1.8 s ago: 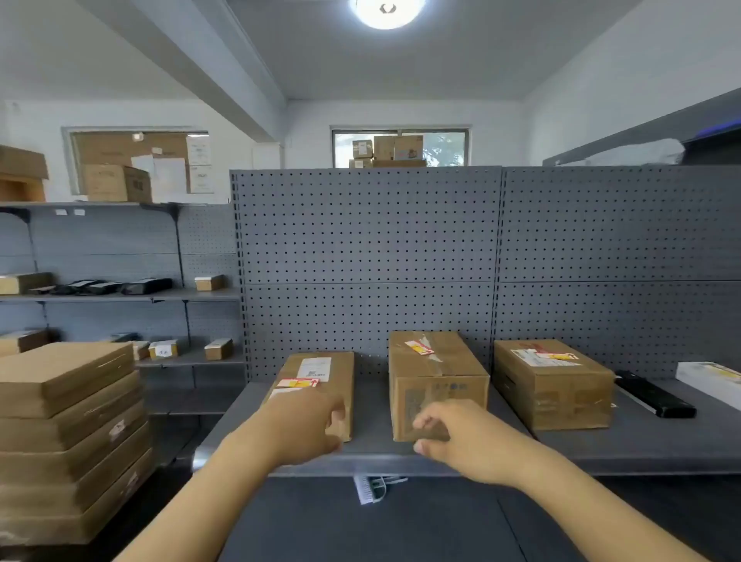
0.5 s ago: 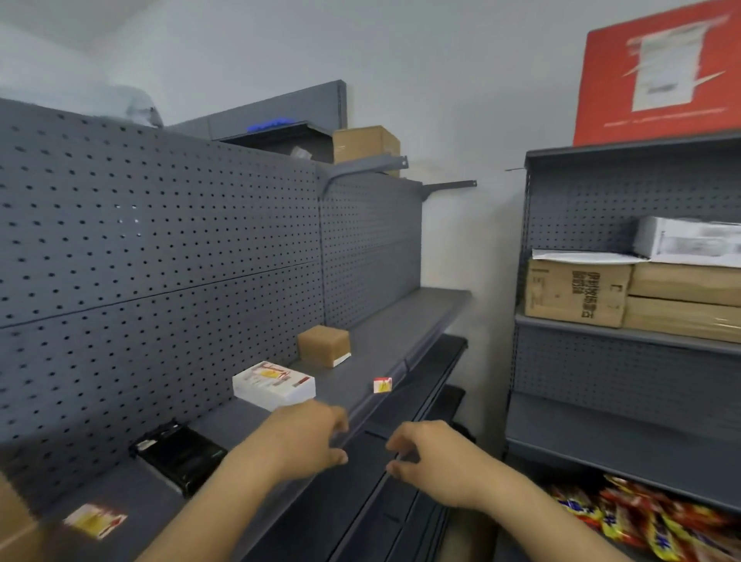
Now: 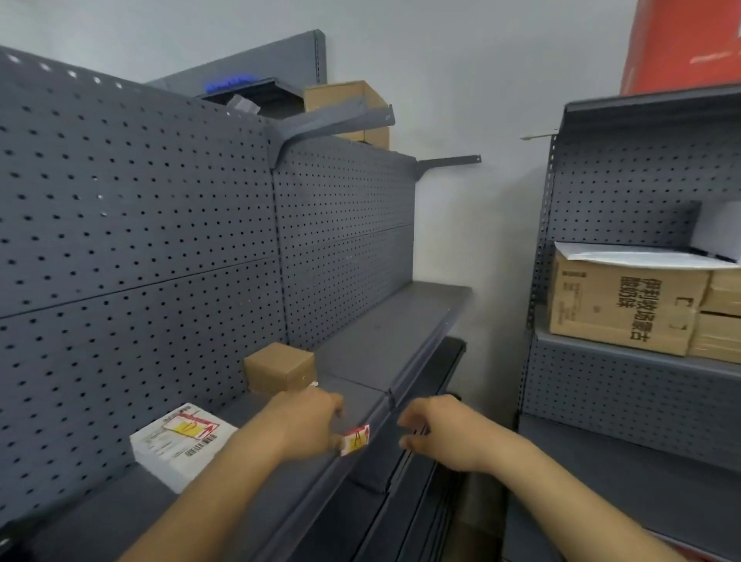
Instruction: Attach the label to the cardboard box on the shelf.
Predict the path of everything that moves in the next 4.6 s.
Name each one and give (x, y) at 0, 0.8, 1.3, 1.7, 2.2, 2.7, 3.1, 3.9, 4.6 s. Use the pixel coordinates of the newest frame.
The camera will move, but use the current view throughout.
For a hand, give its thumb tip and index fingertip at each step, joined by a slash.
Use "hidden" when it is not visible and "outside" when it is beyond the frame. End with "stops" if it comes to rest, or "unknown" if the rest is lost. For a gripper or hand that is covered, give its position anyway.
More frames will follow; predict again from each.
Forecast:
red and yellow label marked A: (355, 439) (357, 438) (330, 394) (189, 528) hidden hidden hidden hidden hidden
left hand: (347, 438)/(344, 408) (319, 407)/(306, 394) (288, 414)/(273, 399) outside unknown
right hand: (398, 437)/(396, 416) (356, 428)/(353, 432) (323, 385)/(327, 387) (184, 503)/(177, 500) unknown

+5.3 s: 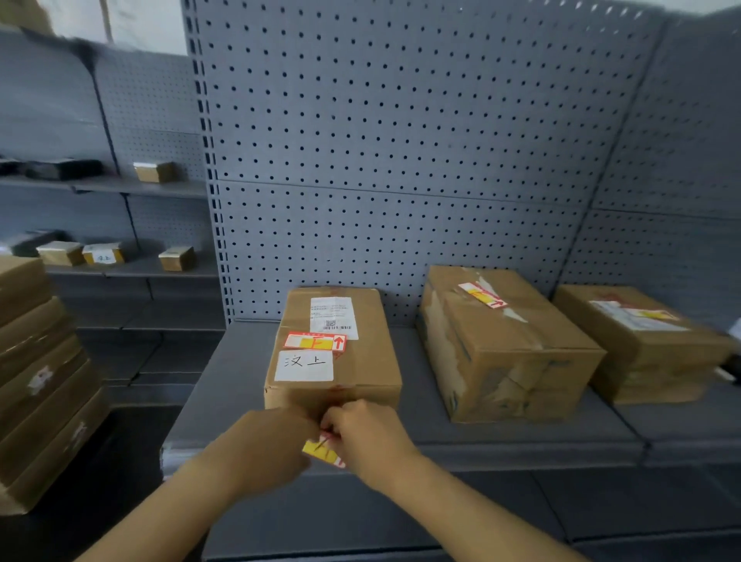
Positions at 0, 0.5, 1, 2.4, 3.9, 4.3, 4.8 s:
red and yellow label marked B: (665, 357) (665, 357) (665, 357) (665, 357) (673, 366) (687, 367) outside
left hand: (309, 447)/(315, 442) (427, 386)/(447, 355) (655, 444)/(665, 412) outside outside/(721, 386) outside/(718, 384) outside
right hand: (328, 428)/(324, 420) (437, 420)/(436, 398) (680, 453)/(686, 420) outside (672, 369)/(667, 361) (691, 366)/(679, 360) outside

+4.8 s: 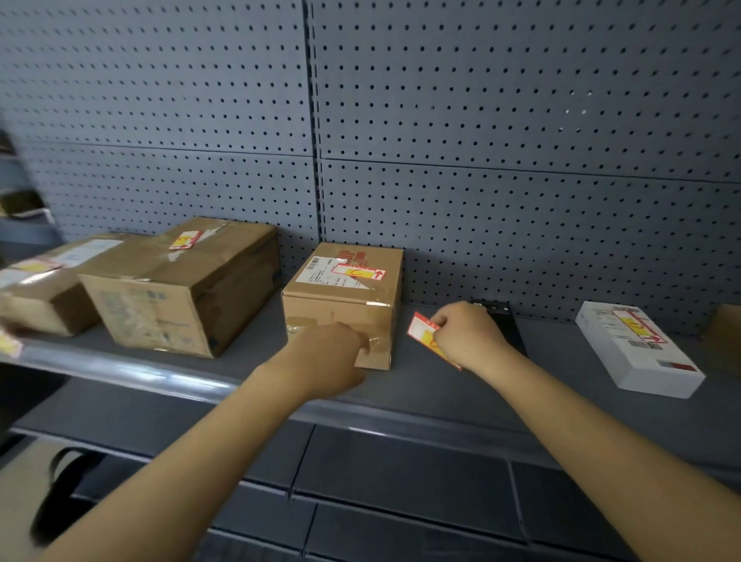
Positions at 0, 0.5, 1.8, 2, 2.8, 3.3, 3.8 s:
red and yellow label marked B: (431, 338) (235, 364) (108, 348) (105, 348) (106, 362) (123, 365) (123, 365)
left hand: (365, 367)/(369, 344) (185, 380)/(192, 358) (103, 367)/(127, 361) (103, 366)/(126, 363) (97, 384)/(120, 370) (121, 365)/(139, 359) (221, 339)/(245, 326)
right hand: (445, 340)/(427, 328) (255, 352)/(238, 355) (136, 349)/(135, 347) (137, 348)/(135, 346) (131, 356)/(137, 349) (167, 361)/(175, 347) (262, 340)/(263, 328)

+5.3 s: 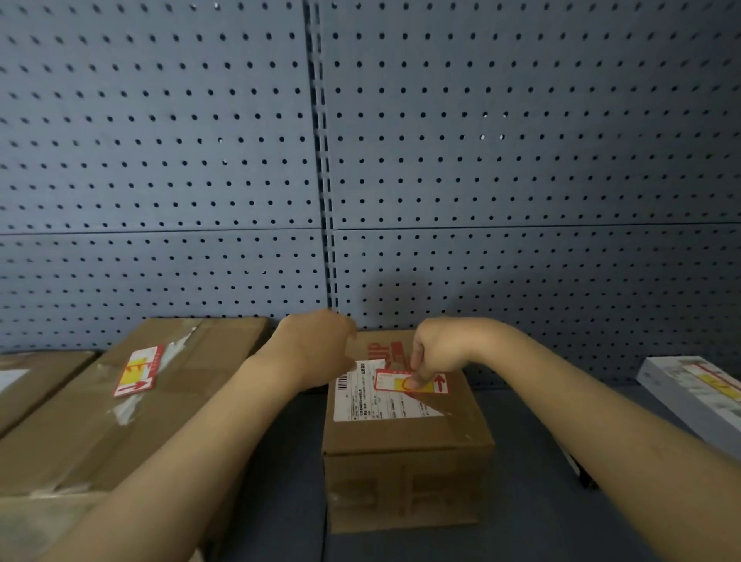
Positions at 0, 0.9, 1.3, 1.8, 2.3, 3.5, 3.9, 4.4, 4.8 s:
red and yellow label marked C: (410, 382) (428, 434) outside outside outside outside stops
left hand: (357, 356)/(357, 333) (367, 451)/(372, 410) outside outside outside outside outside outside outside
right hand: (405, 388)/(413, 371) (445, 423)/(423, 402) outside outside outside outside outside outside outside

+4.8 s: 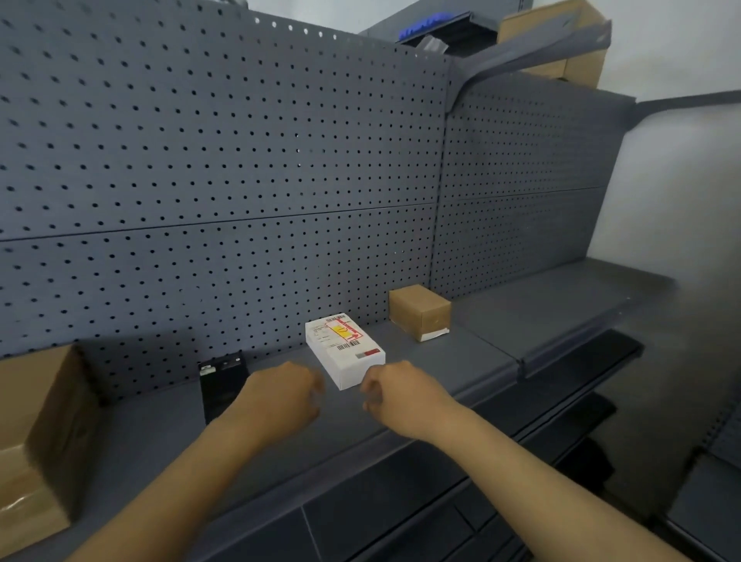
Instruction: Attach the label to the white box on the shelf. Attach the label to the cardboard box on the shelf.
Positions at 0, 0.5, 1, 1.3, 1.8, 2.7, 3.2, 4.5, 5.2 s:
red and yellow label marked D: (343, 330) (343, 330) (343, 330) (351, 325) (331, 325) (255, 456) (244, 482) (232, 513) hidden
left hand: (318, 398)/(326, 380) (316, 332)/(318, 328) (310, 321)/(308, 328) (308, 324)/(309, 319) (293, 329)/(293, 327) (201, 476)/(213, 455) (219, 528)/(238, 494) (147, 529)/(171, 499) outside
right hand: (368, 397)/(362, 387) (359, 335)/(355, 329) (338, 326)/(352, 313) (347, 325)/(356, 327) (336, 317)/(333, 320) (265, 445)/(259, 444) (256, 474)/(252, 471) (258, 500)/(253, 468) outside

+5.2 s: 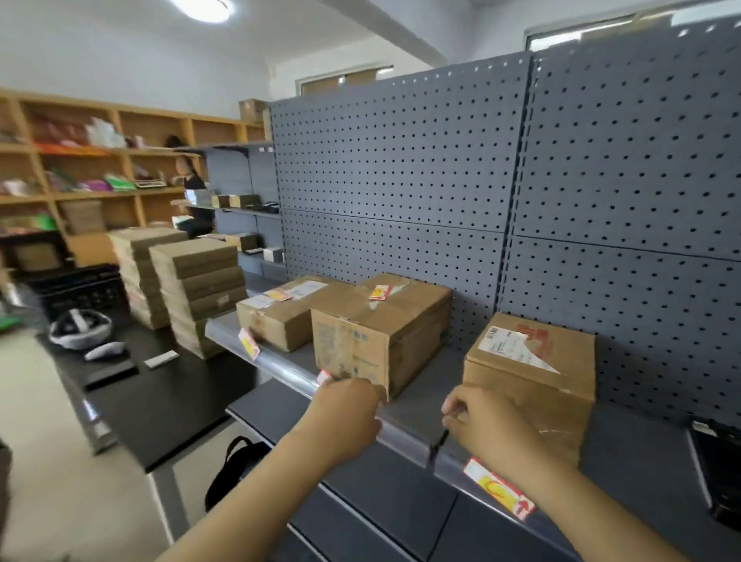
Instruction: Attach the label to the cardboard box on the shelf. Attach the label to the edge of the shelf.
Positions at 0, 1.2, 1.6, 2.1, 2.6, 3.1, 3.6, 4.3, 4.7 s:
red and yellow label marked E: (380, 292) (372, 288) (384, 291) (378, 286) (395, 295) (637, 454) outside outside outside
left hand: (380, 410)/(386, 391) (304, 278)/(310, 275) (331, 278)/(339, 275) (330, 279)/(339, 273) (347, 293)/(360, 284) (580, 424)/(594, 413) outside outside outside
right hand: (445, 416)/(443, 416) (356, 288)/(361, 285) (368, 290)/(378, 286) (375, 276)/(365, 272) (389, 289)/(386, 288) (643, 456)/(642, 437) outside outside outside

